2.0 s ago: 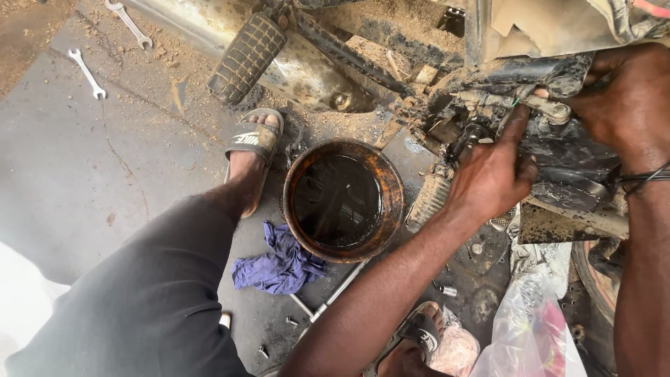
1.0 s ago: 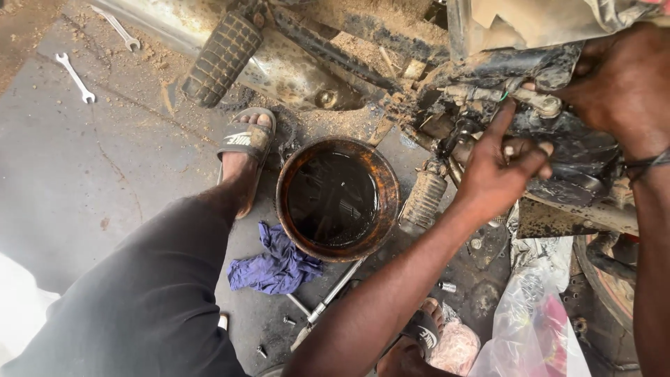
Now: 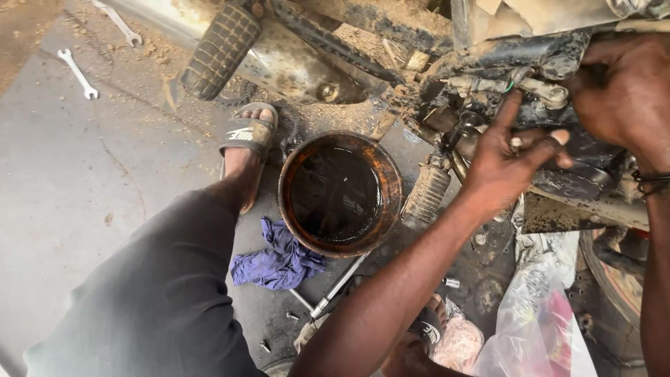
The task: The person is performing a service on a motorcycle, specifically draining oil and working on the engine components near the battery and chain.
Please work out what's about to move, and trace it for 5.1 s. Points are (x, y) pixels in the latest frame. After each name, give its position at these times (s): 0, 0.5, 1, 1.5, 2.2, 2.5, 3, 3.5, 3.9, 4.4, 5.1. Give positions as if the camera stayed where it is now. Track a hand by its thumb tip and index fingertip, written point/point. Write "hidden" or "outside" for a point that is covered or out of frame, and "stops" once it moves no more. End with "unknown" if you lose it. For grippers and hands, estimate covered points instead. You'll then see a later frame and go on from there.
long steel bolt: (516, 142) (517, 140) (513, 148) (485, 165) (489, 148) (491, 141) (495, 129) hidden hidden hidden hidden
left hand: (561, 144)/(513, 93) (558, 137)/(518, 95) (559, 148)/(516, 98) (524, 160)/(509, 129) (487, 164)/(501, 175) (498, 180)/(494, 176) (486, 132)/(488, 142) (497, 107)/(500, 107) (489, 110)/(483, 98) (487, 125)/(479, 109) (483, 113)/(489, 108)
right hand: (573, 71)/(584, 79) (577, 92)/(575, 96) (582, 103)/(574, 108) (592, 130)/(587, 130) (474, 210)/(485, 192) (490, 205)/(497, 200) (487, 151)/(499, 135) (508, 110)/(509, 95) (495, 105)/(502, 93) (501, 107)/(510, 100) (496, 112)/(507, 102)

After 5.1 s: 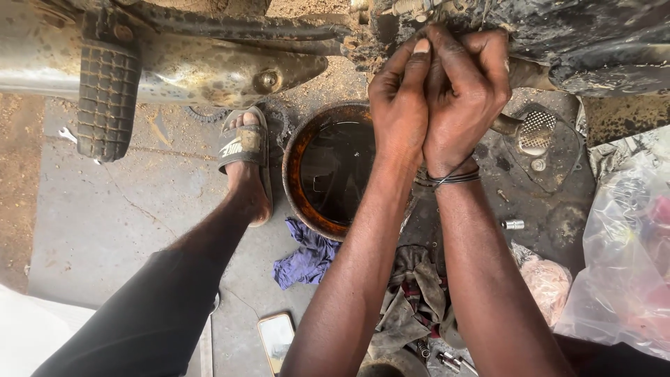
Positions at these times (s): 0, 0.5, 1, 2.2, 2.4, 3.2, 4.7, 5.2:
left hand: (419, 47)/(432, 32) (435, 46)/(441, 23) (439, 45)/(440, 27) (441, 47)/(450, 29) (434, 47)/(446, 31) (461, 51)/(437, 30) (437, 126)/(411, 104) (433, 123)/(420, 121)
right hand: (431, 41)/(434, 23) (444, 33)/(449, 7) (440, 26)/(446, 15) (439, 32)/(445, 31) (437, 36)/(442, 22) (448, 77)/(451, 46) (546, 116)/(549, 108) unknown

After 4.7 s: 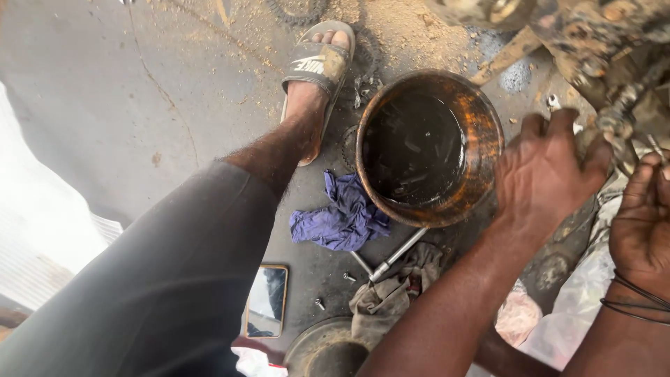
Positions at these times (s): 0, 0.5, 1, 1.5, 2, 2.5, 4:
left hand: (609, 140)/(572, 106) (595, 136)/(562, 127) (589, 140)/(560, 118) (560, 136)/(542, 116) (589, 133)/(571, 117) (593, 131)/(575, 107) (599, 144)/(595, 103)

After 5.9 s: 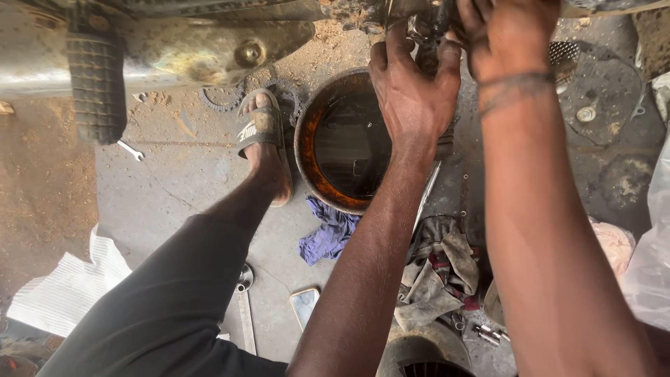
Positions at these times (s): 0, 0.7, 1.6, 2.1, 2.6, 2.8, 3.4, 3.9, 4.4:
round rusty metal oil pan: (364, 141) (361, 139) (366, 147) (358, 150) (364, 147) (363, 148) (365, 148) (353, 151) (353, 150)
left hand: (448, 45)/(405, 20) (290, 135)/(260, 133) (298, 147)/(287, 137) (300, 140)/(292, 130) (300, 139)/(296, 128) (300, 140)/(294, 129) (300, 137)/(296, 127) (288, 136)/(284, 125) (287, 136)/(283, 127)
right hand: outside (401, 181)/(403, 181) (411, 190)/(408, 188) (384, 160)/(393, 150) (349, 141)/(343, 133) (358, 140)/(351, 134) (363, 154)/(358, 146) (348, 177)/(351, 176) (354, 170)/(348, 169)

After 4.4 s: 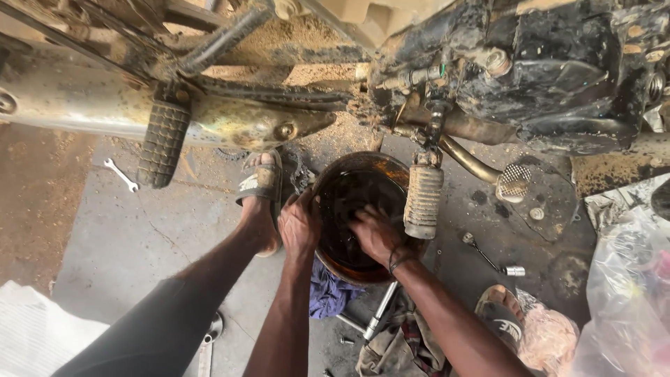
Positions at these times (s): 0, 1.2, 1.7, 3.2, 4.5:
round rusty metal oil pan: (366, 216) (351, 212) stops
small oily bolt: hidden (403, 235) (441, 246) hidden hidden
left hand: (316, 197)/(313, 187) (401, 223)/(388, 222) (380, 204)/(367, 196) (369, 196)/(363, 189) (371, 196)/(364, 191)
right hand: (361, 232)/(355, 230) (405, 244)/(407, 236) (435, 236)/(430, 229) (530, 31)/(531, 14) (517, 20)/outside

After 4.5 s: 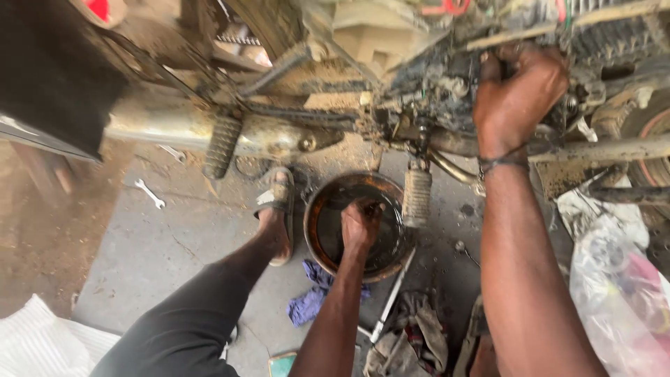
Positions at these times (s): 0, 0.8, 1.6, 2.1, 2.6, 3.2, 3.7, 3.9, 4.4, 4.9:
left hand: (382, 204)/(375, 201) (382, 200)/(376, 197) (376, 203)/(375, 195) (373, 197)/(371, 189) (385, 165)/(384, 156) (457, 153)/(464, 137) (454, 154)/(466, 138) (454, 156)/(465, 139) (457, 161)/(474, 145) (451, 160)/(476, 137)
right hand: (495, 65)/(500, 51) (489, 82)/(499, 68) (519, 102)/(529, 109) (501, 75)/(509, 67) (497, 69)/(509, 63) (485, 65)/(499, 70) (489, 67)/(501, 69) stops

